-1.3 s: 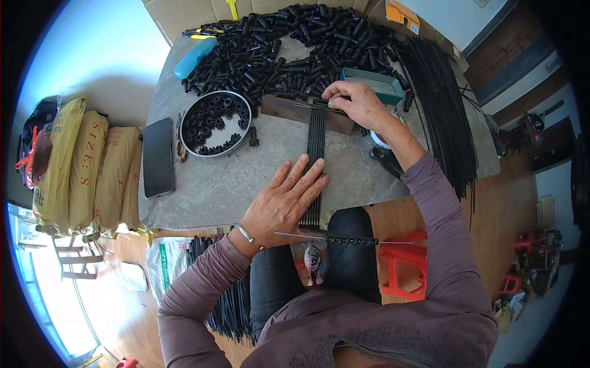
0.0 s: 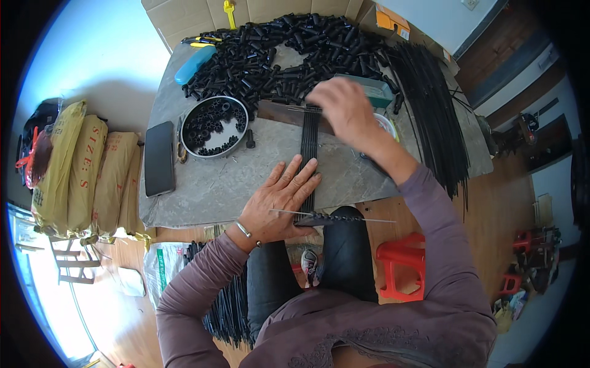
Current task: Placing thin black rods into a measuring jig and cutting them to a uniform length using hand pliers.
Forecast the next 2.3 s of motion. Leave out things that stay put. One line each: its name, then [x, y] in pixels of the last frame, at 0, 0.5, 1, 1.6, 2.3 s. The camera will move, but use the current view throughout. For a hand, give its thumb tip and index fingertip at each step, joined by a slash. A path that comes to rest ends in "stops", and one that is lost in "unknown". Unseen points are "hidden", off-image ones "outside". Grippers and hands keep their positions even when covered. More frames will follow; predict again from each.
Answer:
bundle of thin black rods: [309, 160] [215, 216] [310, 267] [345, 193] [301, 240]
left hand: [310, 233]/[318, 174] [145, 111]/[196, 33] [310, 282]/[305, 270] [331, 223]/[333, 228] [322, 270]/[327, 259]
right hand: [326, 110]/[315, 96] [298, 263]/[286, 257] [333, 289]/[323, 280] [317, 293]/[309, 279] [307, 302]/[305, 302]

